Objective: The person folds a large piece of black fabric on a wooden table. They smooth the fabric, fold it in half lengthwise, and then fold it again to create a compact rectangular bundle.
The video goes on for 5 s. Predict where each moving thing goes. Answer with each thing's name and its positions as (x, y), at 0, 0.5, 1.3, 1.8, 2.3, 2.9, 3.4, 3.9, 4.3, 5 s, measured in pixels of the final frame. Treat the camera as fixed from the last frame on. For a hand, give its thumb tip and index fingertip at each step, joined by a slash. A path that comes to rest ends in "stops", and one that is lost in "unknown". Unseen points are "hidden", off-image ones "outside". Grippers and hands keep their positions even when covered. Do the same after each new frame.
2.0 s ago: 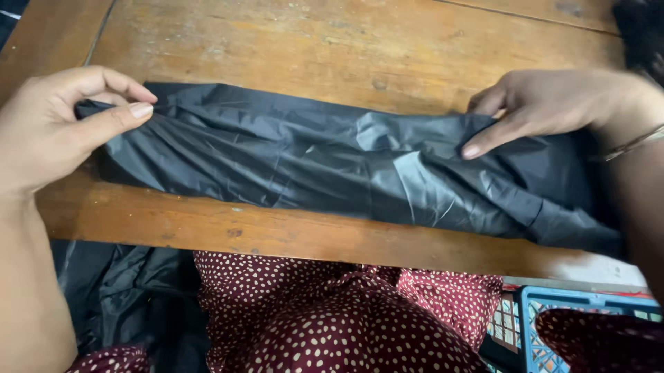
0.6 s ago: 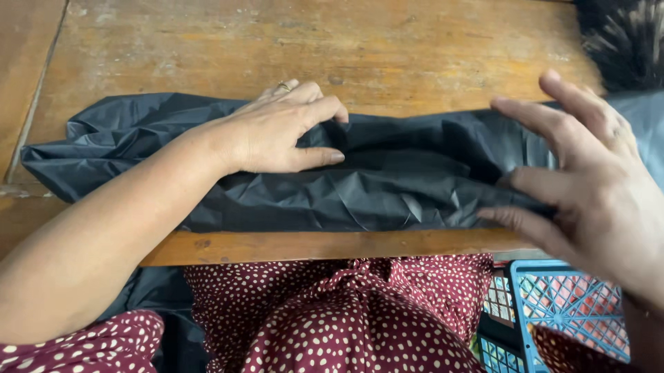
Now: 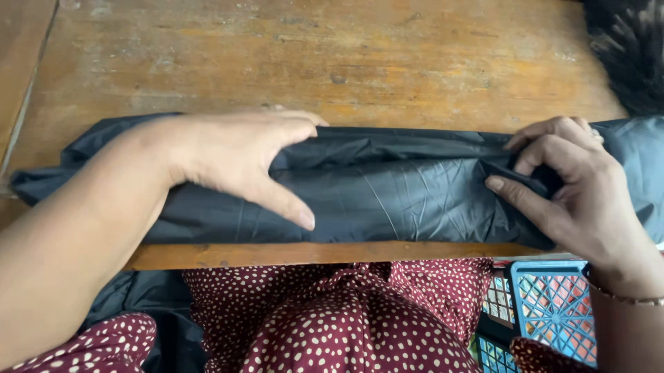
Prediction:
black folded fabric: (363, 186) (373, 190) (366, 199) (384, 204) (375, 202) (373, 197) (375, 196) (378, 194) stops
left hand: (312, 215)/(320, 129) (325, 190)/(289, 180) (323, 196)/(296, 165) (318, 210)/(268, 185) (298, 197)/(277, 163) (217, 149)/(183, 170) (219, 148)/(202, 148) (231, 151)/(192, 152) (144, 156)/(98, 156) (89, 166)/(59, 193)
right hand: (492, 185)/(520, 185) (488, 189)/(539, 176) (492, 172)/(507, 185) (527, 161)/(602, 196) (486, 158)/(506, 161) (491, 150)/(512, 152) (485, 156)/(511, 151) (484, 156)/(509, 131) (481, 157)/(497, 134) (489, 157)/(499, 137)

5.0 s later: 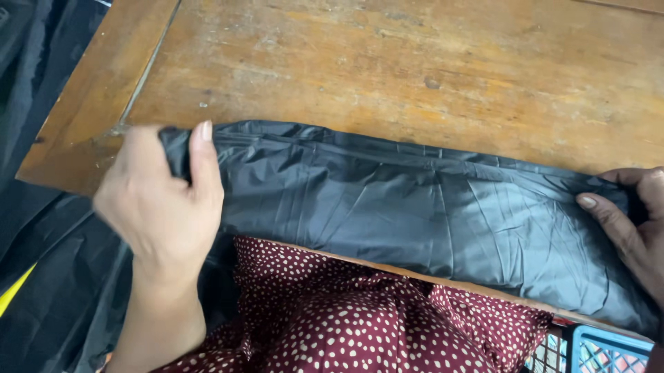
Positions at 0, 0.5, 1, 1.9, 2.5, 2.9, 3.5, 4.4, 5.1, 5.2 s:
black folded fabric: (456, 216) (459, 218) (466, 219) (461, 213) (458, 214) (457, 211) (475, 238) (481, 245) (470, 242) (473, 243)
left hand: (196, 127)/(167, 145) (222, 131)/(190, 155) (230, 141)/(204, 133) (261, 108)/(232, 110) (408, 189)/(395, 127) (431, 181)/(382, 166) (614, 260)/(585, 186) (615, 238)/(622, 177) (615, 258)/(580, 200) (612, 254)/(583, 202)
right hand: (588, 200)/(607, 179) (593, 199)/(610, 184) (589, 196)/(609, 180) (585, 196)/(608, 179) (581, 196)/(615, 180) (586, 190)/(615, 186) (601, 187)/(629, 185) outside outside outside

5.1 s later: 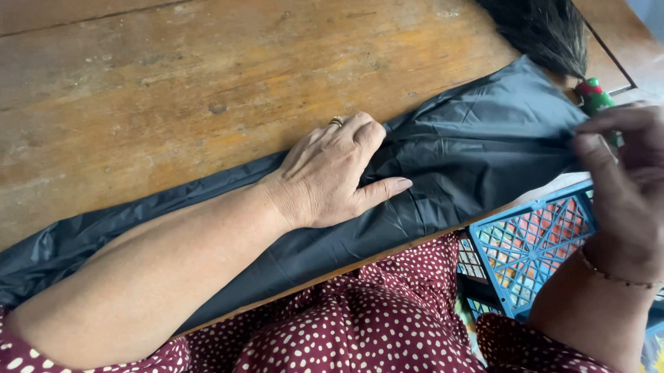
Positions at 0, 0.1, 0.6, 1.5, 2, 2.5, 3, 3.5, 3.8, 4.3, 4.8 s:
left hand: (408, 186)/(373, 149) (406, 183)/(377, 150) (409, 186)/(391, 151) (408, 178)/(398, 133) (408, 183)/(400, 134) (408, 185)/(402, 142) (408, 181)/(402, 158) (407, 176)/(400, 164) (408, 179)/(406, 157) (412, 180)/(406, 160) (409, 171)/(386, 171)
right hand: (573, 149)/(583, 132) (522, 180)/(544, 118) (464, 221)/(434, 123) (513, 108)/(486, 105) (525, 73)/(536, 107) (543, 124)/(537, 122) (607, 142)/(608, 149) (536, 191)/(555, 134) (466, 213)/(459, 150) (517, 207)/(537, 190) (519, 135)/(534, 154)

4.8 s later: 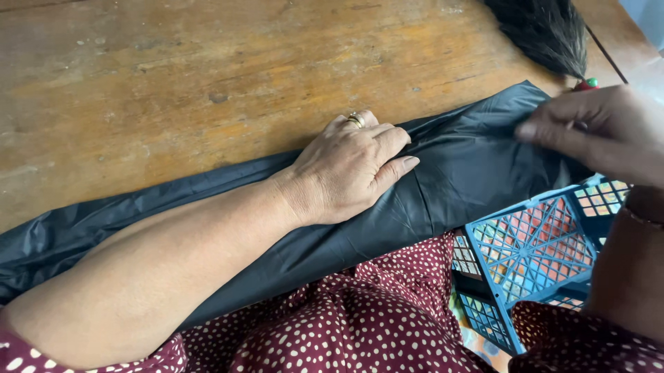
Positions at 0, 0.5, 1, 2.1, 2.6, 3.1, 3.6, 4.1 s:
black folded fabric: (316, 229) (317, 229) (319, 229) (313, 228) (310, 226) (313, 226) (314, 226) (295, 216)
left hand: (414, 162)/(390, 162) (409, 157)/(387, 163) (406, 147)/(384, 145) (390, 150)/(384, 139) (396, 148)/(376, 142) (388, 158)/(378, 150) (383, 146)/(367, 138) (404, 245)/(369, 155)
right hand: (521, 128)/(534, 148) (432, 155)/(435, 97) (441, 135)/(429, 104) (360, 236)/(382, 137) (478, 141)/(518, 99) (334, 254)/(366, 156) (405, 195)/(433, 125) (405, 199)/(433, 127)

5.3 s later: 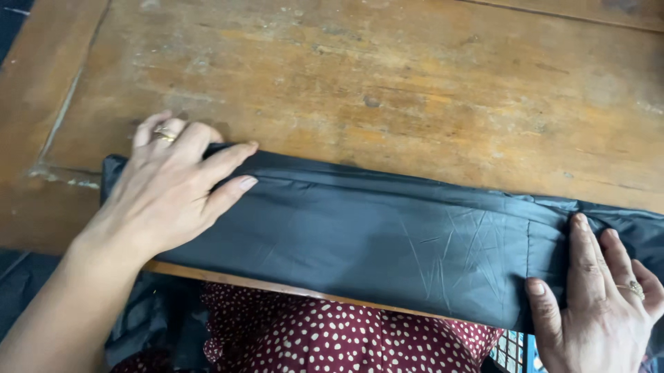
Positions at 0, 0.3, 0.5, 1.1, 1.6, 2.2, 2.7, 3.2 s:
black folded fabric: (389, 240) (391, 243) (392, 239) (397, 212) (403, 203) (385, 197) (398, 195) (397, 197)
left hand: (247, 183)/(250, 147) (236, 164)/(220, 165) (229, 153)/(203, 159) (421, 253)/(414, 178) (407, 251)/(413, 175) (405, 244)/(416, 172) (401, 241)/(410, 171) (374, 216)/(371, 141)
right hand: (530, 280)/(580, 220) (542, 280)/(582, 223) (552, 273)/(584, 221) (548, 239)/(609, 196) (401, 282)/(455, 188) (632, 207)/outside (397, 256)/(428, 168) (516, 222)/(562, 158)

